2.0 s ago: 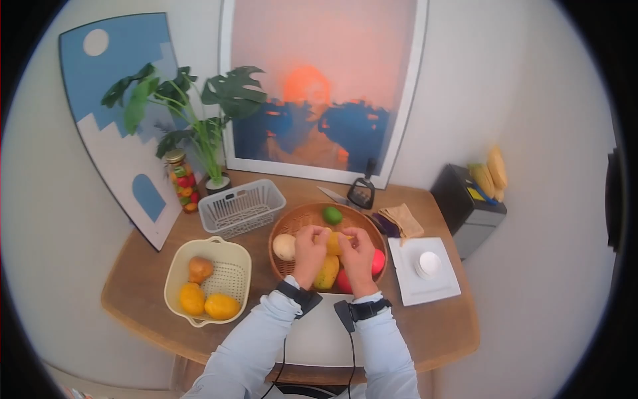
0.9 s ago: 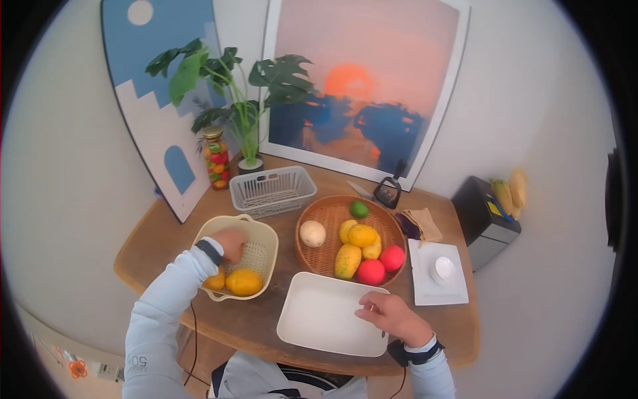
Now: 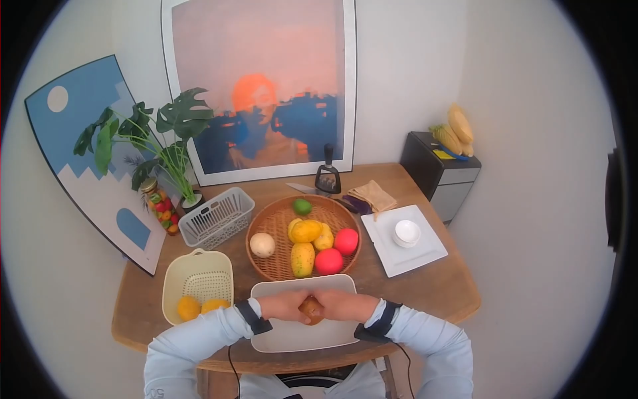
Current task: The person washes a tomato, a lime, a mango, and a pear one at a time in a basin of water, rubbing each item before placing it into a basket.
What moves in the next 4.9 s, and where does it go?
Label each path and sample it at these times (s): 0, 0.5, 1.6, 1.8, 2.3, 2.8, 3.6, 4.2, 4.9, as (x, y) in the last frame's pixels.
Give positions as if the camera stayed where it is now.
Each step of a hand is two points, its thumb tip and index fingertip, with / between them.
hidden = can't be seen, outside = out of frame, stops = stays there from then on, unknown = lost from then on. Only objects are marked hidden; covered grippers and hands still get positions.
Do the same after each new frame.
left hand: (312, 321)/(315, 299) (301, 305)/(302, 295) (314, 329)/(318, 314) (310, 324)/(312, 310) (308, 324)/(311, 305) (310, 322)/(311, 304) (310, 327)/(315, 305) stops
right hand: (312, 315)/(308, 297) (319, 307)/(324, 296) (317, 326)/(315, 316) (316, 319)/(318, 314) stops

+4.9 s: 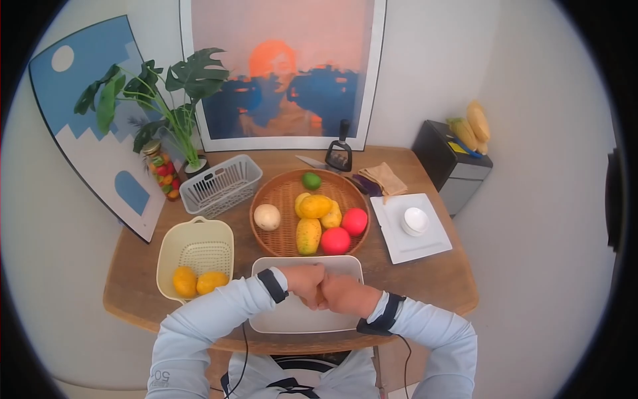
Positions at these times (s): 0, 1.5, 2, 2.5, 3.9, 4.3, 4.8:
left hand: (313, 310)/(319, 281) (317, 291)/(316, 290) (321, 302)/(321, 293) (311, 292)/(311, 288) (312, 311)/(321, 283) (312, 310)/(316, 283) (311, 306)/(315, 285)
right hand: (317, 305)/(321, 290) (315, 296)/(321, 289) (320, 290)/(321, 282) (312, 297)/(314, 278) (315, 306)/(321, 286) (316, 304)/(322, 287) (318, 299)/(322, 286)

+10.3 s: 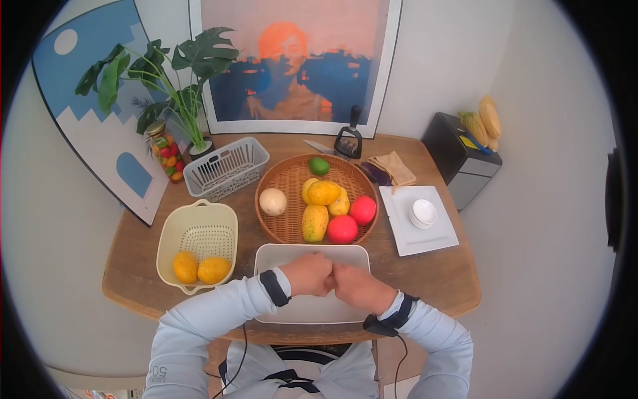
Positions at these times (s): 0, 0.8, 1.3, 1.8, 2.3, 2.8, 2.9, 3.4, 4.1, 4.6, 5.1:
round brown pear: (330, 280) (329, 281) (329, 281) (328, 279) (326, 281) (325, 279) (326, 278) (327, 280) (325, 263) (315, 186) (317, 193)
left hand: (321, 294)/(322, 280) (323, 291)/(324, 274) (321, 291)/(321, 275) (324, 288)/(323, 271) (318, 290)/(323, 270) (312, 298)/(325, 270) (313, 297)/(326, 269) (313, 301)/(325, 271) (322, 270)/(325, 248) (295, 168)/(315, 169) (299, 179)/(315, 178)
right hand: (333, 283)/(331, 273) (330, 282)/(333, 273) (329, 281)/(332, 271) (330, 281)/(329, 270) (322, 285)/(327, 271) (325, 292)/(331, 275) (326, 295)/(333, 276) (322, 294)/(330, 278) (327, 277)/(332, 268) (321, 186)/(329, 174) (309, 199)/(327, 181)

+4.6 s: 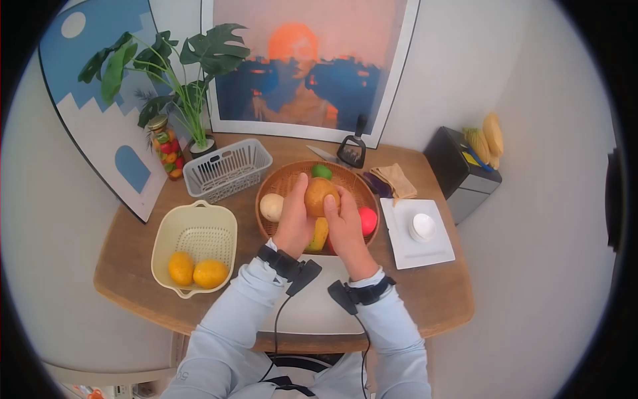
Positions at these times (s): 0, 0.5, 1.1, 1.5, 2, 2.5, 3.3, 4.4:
round brown pear: (321, 197) (321, 203) (325, 203) (326, 202) (326, 202) (327, 211) (329, 215) (328, 208)
left hand: (301, 177)/(321, 179) (304, 189)/(320, 188) (313, 191)/(330, 188) (313, 189)/(329, 188) (317, 192)/(324, 187) (309, 191)/(325, 195) (317, 195)/(328, 201) (310, 191)/(326, 193)
right hand: (327, 198)/(335, 185) (313, 210)/(332, 191) (311, 213)/(339, 185) (314, 211)/(339, 187) (321, 209)/(335, 189) (324, 209)/(336, 195) stops

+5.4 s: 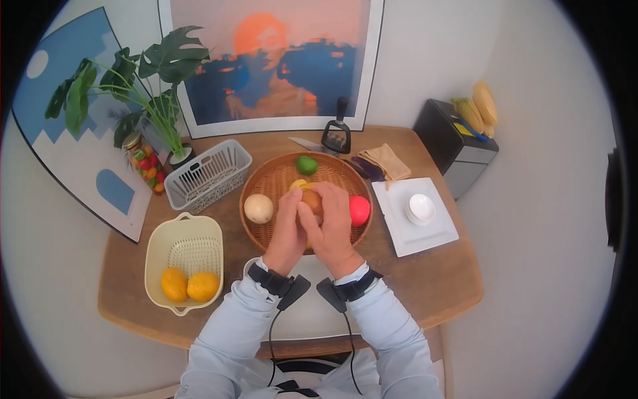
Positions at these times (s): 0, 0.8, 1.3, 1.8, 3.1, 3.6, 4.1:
left hand: (292, 191)/(309, 189) (308, 195)/(320, 187) (298, 192)/(317, 188) (288, 187)/(313, 188) (279, 187)/(310, 189) (286, 188)/(309, 187) (296, 189)/(319, 188)
right hand: (304, 205)/(316, 189) (336, 190)/(332, 193) (319, 198)/(325, 190) (295, 213)/(316, 190) (285, 223)/(312, 188) (293, 217)/(310, 189) (310, 204)/(319, 187)

